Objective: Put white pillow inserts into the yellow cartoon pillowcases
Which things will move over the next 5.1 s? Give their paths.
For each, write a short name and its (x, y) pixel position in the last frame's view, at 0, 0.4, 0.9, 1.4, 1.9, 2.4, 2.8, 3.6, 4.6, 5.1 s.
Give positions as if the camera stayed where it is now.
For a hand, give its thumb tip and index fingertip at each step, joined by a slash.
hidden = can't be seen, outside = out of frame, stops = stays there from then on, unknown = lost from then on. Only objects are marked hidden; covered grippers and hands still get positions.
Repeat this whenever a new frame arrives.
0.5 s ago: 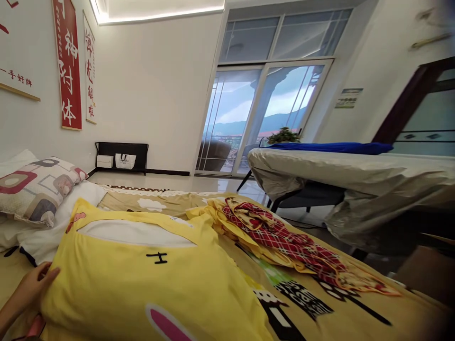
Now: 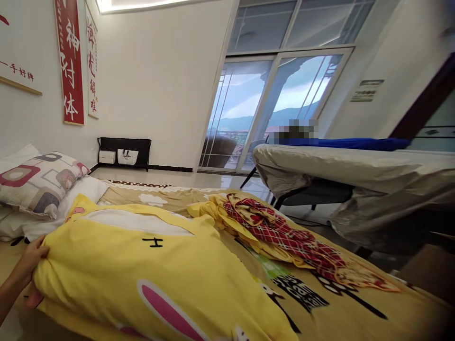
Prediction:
yellow rabbit pillowcase: (146, 270) (143, 280) (137, 281) (140, 298) (143, 305) (139, 305) (140, 299) (149, 290) (148, 277) (150, 271)
white pillow insert: (139, 224) (129, 254) (127, 239) (122, 248) (126, 248) (123, 258) (125, 261) hidden (121, 270) (126, 269)
left hand: (49, 254)/(58, 241) (39, 278)/(44, 273) (59, 258)/(63, 247) (186, 257)/(195, 234) (211, 242)/(217, 235) (207, 262)/(214, 257) (208, 265)/(212, 254) unknown

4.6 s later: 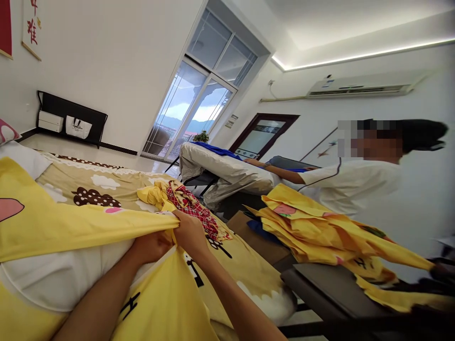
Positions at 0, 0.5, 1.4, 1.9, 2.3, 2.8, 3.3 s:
yellow rabbit pillowcase: (100, 275) (102, 266) (100, 264) (98, 271) (97, 263) (96, 263) (97, 257)
white pillow insert: (64, 275) (71, 269) (69, 268) (75, 261) (79, 262) (82, 262) (84, 256)
left hand: (164, 237)/(169, 226) (154, 232)/(155, 219) (173, 241)/(179, 244) (172, 238)/(176, 229) (164, 223)/(167, 214) (165, 233)/(169, 226) (172, 239)/(179, 233)

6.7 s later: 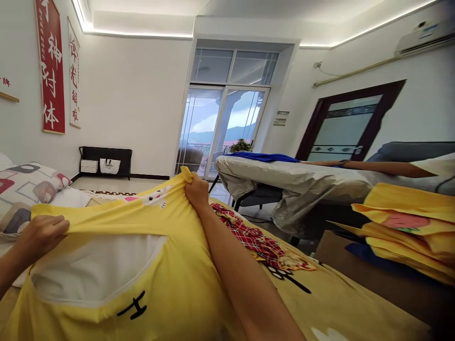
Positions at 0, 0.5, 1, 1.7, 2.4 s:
yellow rabbit pillowcase: (128, 265) (124, 246) (123, 257) (115, 267) (113, 263)
white pillow insert: (96, 268) (85, 247) (102, 254) (119, 250) (113, 274)
left hand: (66, 227)/(60, 238) (56, 184)/(53, 195) (82, 222)/(77, 229) (105, 236)/(102, 239) (162, 310)/(166, 308)
right hand: (190, 181)/(186, 180) (186, 170)/(183, 169) (183, 189)/(187, 193) (148, 287)/(150, 279) outside

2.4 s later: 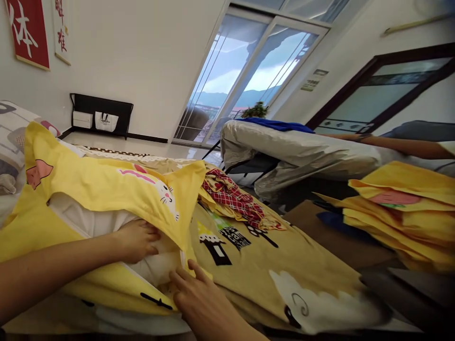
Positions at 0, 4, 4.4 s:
white pillow insert: (107, 227) (104, 240) (100, 241)
left hand: (153, 257)/(156, 256) (180, 275)/(177, 277) (194, 264)/(198, 262)
right hand: (179, 300)/(179, 307) (203, 289)/(202, 303) (200, 294)/(198, 304)

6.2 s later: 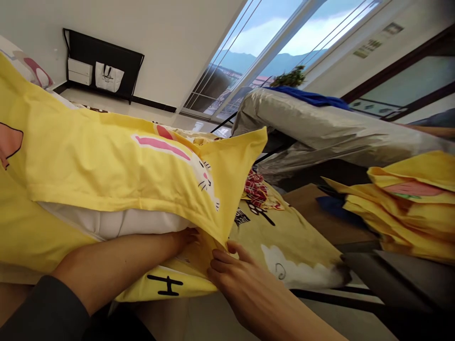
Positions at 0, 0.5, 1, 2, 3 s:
yellow rabbit pillowcase: (117, 194) (114, 198) (112, 188) (106, 194) (127, 204)
white pillow insert: hidden (119, 226) (116, 207) (108, 156) (117, 156)
right hand: (224, 278)/(216, 292) (221, 269)/(213, 283) (233, 274)/(219, 258) (201, 224)/(194, 225) (231, 241)/(218, 234)

